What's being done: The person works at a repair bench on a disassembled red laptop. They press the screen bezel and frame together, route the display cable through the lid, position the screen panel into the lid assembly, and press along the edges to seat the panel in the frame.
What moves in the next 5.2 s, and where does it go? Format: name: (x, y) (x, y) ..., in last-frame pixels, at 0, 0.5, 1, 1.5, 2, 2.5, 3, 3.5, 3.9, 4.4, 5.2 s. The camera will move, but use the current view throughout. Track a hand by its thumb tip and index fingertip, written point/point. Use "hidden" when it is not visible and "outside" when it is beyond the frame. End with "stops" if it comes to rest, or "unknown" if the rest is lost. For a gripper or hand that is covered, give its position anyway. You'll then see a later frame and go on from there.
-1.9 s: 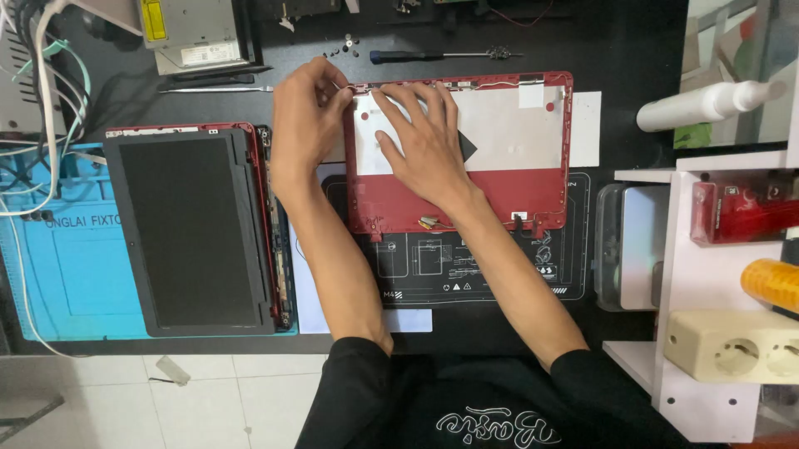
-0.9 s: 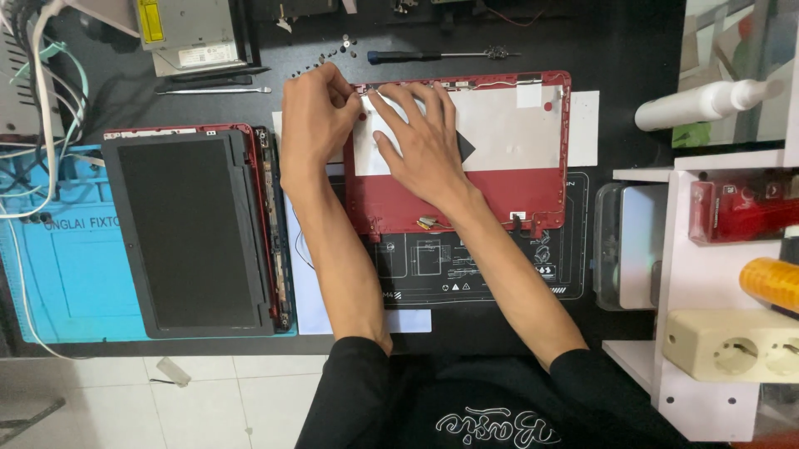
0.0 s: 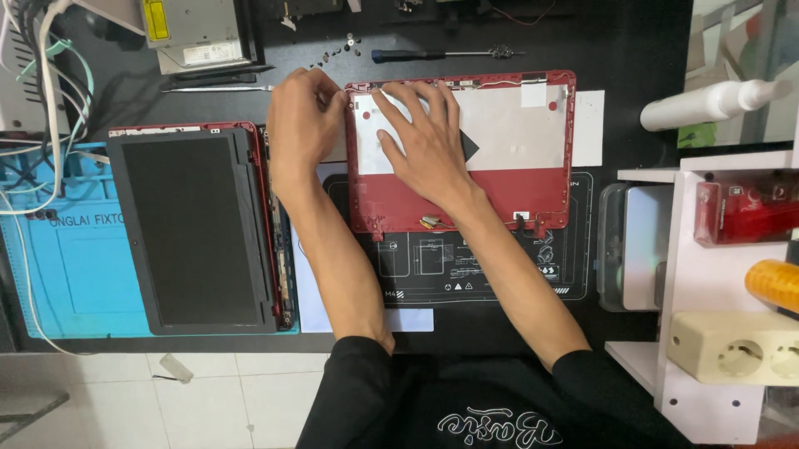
left hand: (343, 95)/(333, 95) (349, 81)/(337, 85) (344, 99)/(331, 98) (347, 81)/(338, 86) (348, 80)/(336, 83) (347, 83)/(334, 86) (345, 85)/(336, 85) (349, 87)/(351, 82) stops

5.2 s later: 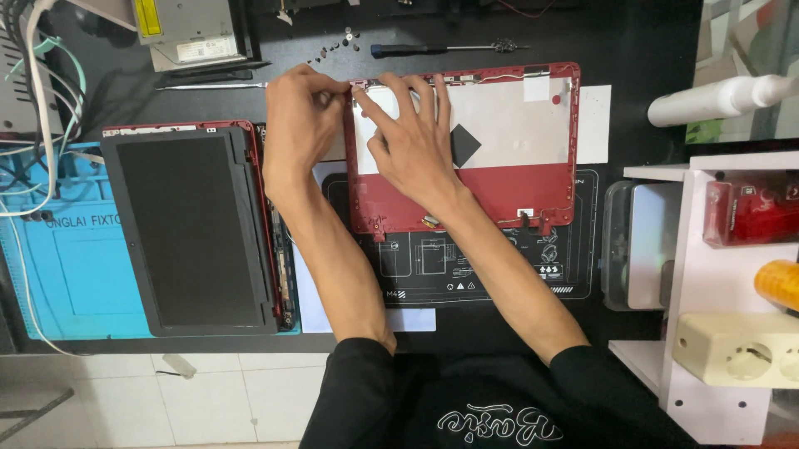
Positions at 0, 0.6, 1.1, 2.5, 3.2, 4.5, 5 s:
left hand: (336, 96)/(342, 80) (336, 85)/(333, 74) (340, 82)/(335, 77) (336, 89)/(334, 83) (333, 95)/(343, 78) (331, 93)/(326, 78) (331, 96)/(326, 87)

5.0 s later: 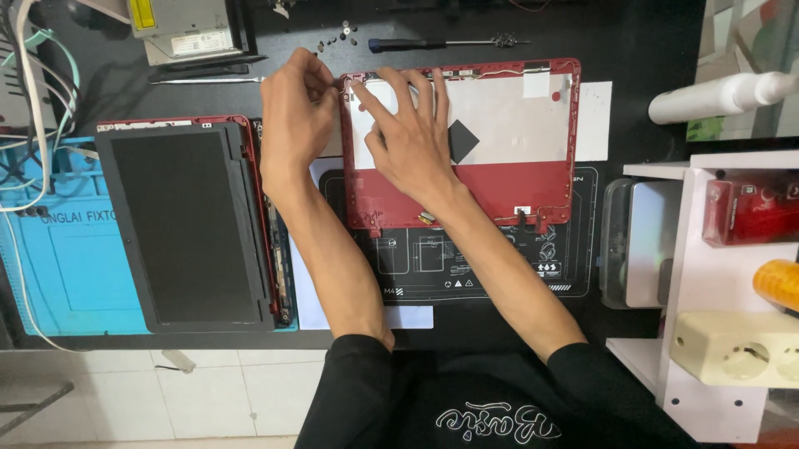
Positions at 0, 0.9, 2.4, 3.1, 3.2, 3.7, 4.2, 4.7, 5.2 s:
thin white antenna cable: (341, 85) (343, 97) (342, 111) (347, 111) (347, 112) (349, 122) stops
left hand: (329, 90)/(324, 81) (326, 107)/(334, 91) (330, 125)/(332, 112) (336, 115)/(336, 105) (337, 112)/(334, 104) (343, 128)/(342, 117) (344, 134)/(342, 122) (341, 123)/(339, 115) (350, 130)/(345, 122)
right hand: (378, 128)/(356, 85) (379, 132)/(350, 92) (377, 133)/(345, 105) stops

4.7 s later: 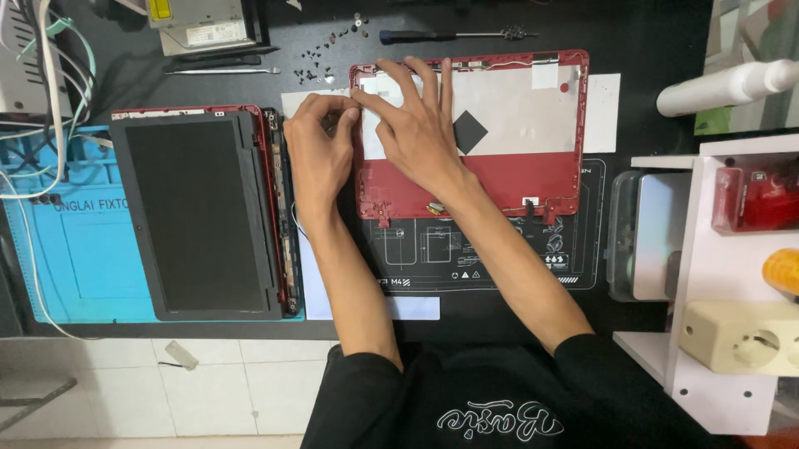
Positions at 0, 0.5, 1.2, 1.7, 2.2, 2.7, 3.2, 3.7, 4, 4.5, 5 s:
thin white antenna cable: (357, 110) (360, 111) (351, 113) (352, 115) (357, 118) (353, 129) stops
left hand: (351, 110)/(350, 102) (360, 117)/(356, 109) (343, 118)/(341, 114) (343, 120)/(341, 118) (352, 124)/(349, 116) (346, 135)/(343, 127) stops
right hand: (385, 121)/(356, 93) (387, 121)/(357, 94) (387, 121)/(357, 93) (390, 123)/(363, 109) (388, 123)/(363, 111) (390, 125)/(361, 115) (391, 126)/(361, 122) (392, 125)/(360, 123) (393, 127)/(359, 126) (395, 128)/(360, 131) (391, 124)/(367, 126)

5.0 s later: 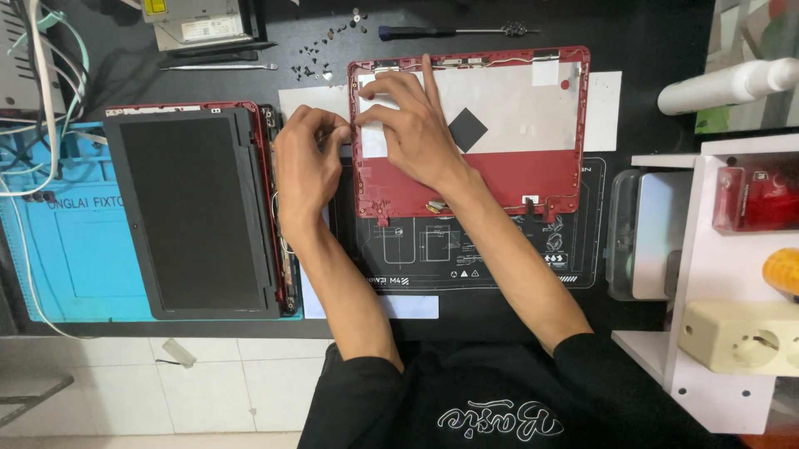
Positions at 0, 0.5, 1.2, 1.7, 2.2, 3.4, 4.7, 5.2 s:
thin white antenna cable: (348, 128) (252, 168) (262, 188) (263, 191) (262, 193) (259, 198) (259, 196) (264, 202)
left hand: (344, 130)/(340, 127) (352, 139)/(348, 134) (350, 144)/(345, 139) (347, 149)/(340, 147) (348, 150)/(340, 148) (345, 155)/(339, 153) (346, 152)/(339, 151) (341, 105)/(337, 82)
right hand: (389, 123)/(364, 125) (391, 126)/(362, 125) (390, 129)/(362, 134) (387, 114)/(361, 80) (386, 119)/(360, 62) (384, 109)/(352, 70) (380, 104)/(359, 68) (374, 104)/(354, 64)

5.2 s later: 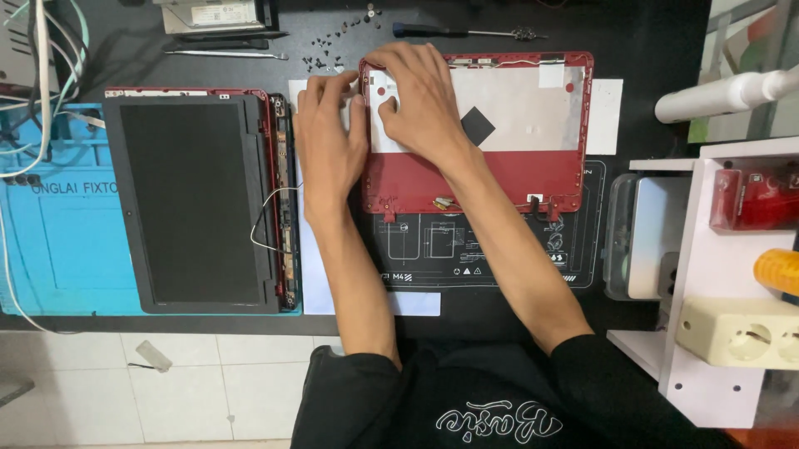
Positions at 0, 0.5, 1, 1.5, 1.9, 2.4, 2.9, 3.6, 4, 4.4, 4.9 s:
left hand: (359, 98)/(356, 75) (364, 93)/(363, 64) (369, 91)/(366, 60) (371, 96)/(366, 55) (370, 95)/(367, 53) (366, 92)/(358, 64) (367, 93)/(361, 60) (367, 96)/(367, 55) (367, 97)/(366, 53) (363, 91)/(359, 60) (362, 97)/(362, 60)

